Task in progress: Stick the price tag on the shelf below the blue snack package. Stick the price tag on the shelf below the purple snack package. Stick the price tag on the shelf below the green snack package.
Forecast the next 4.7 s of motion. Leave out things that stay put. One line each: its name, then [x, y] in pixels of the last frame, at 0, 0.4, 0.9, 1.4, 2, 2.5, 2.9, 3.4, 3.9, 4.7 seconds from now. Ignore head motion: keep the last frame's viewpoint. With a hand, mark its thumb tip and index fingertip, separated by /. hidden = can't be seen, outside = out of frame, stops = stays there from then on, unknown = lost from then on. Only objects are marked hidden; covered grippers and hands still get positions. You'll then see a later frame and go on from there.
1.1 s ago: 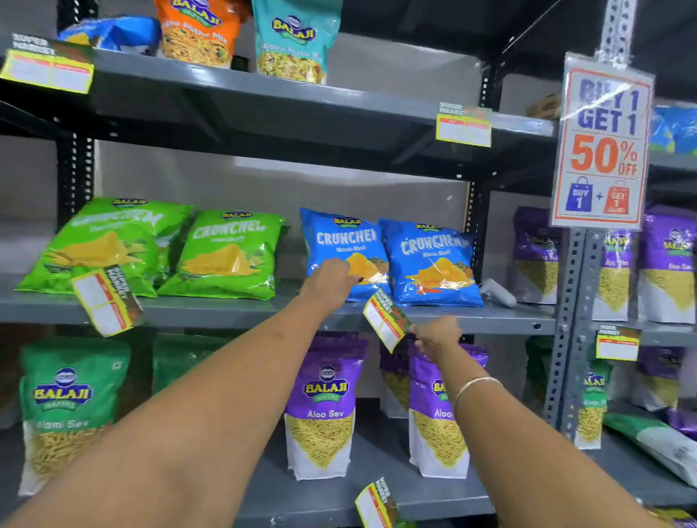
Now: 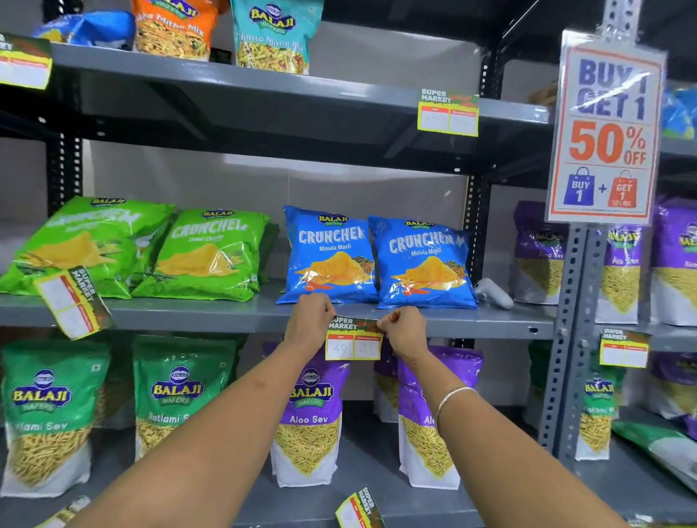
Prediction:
yellow supermarket price tag: [358, 511] [358, 511] [358, 511] [358, 511] [358, 511] outside outside outside outside outside
yellow supermarket price tag: [65, 514] [65, 514] [65, 514] [65, 514] [65, 514] [65, 514] [65, 514] [65, 514] [65, 514] outside
left hand: [319, 312]/[329, 319] [323, 311]/[329, 318] [329, 314]/[328, 318] [333, 317]/[319, 314] [317, 420]/[309, 432] [346, 495]/[351, 493] [316, 523]/[320, 527] [324, 518]/[321, 520] [327, 524]/[320, 517] [76, 497]/[80, 482]
right hand: [382, 321]/[383, 331] [384, 322]/[383, 328] [380, 318]/[384, 323] [380, 318]/[402, 319] [413, 469]/[406, 477] outside [387, 521]/[380, 524] [378, 519]/[386, 513] [369, 523]/[383, 503] outside

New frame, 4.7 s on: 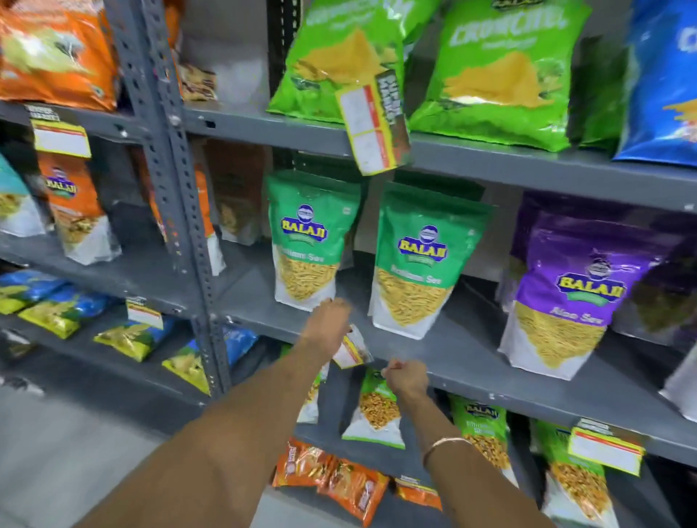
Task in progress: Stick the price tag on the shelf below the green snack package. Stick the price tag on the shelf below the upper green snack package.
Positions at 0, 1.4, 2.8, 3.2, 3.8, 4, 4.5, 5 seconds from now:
yellow supermarket price tag: [351, 347] [339, 359] [333, 363] stops
yellow supermarket price tag: [374, 123] [374, 123] [383, 124] [381, 133] [379, 168] stops
left hand: [347, 323]/[344, 311] [319, 345]/[312, 352] [376, 64]/[371, 29] [365, 86]/[367, 101] [327, 142]/[342, 148] [330, 143]/[343, 152] [357, 140]/[334, 150] [348, 135]/[337, 152]
right hand: [386, 372]/[383, 377] [364, 354]/[373, 342] [404, 168]/[400, 166] [407, 151]/[404, 158] [426, 147]/[420, 159] [423, 146]/[417, 159] [396, 142]/[429, 159] [415, 144]/[435, 159]

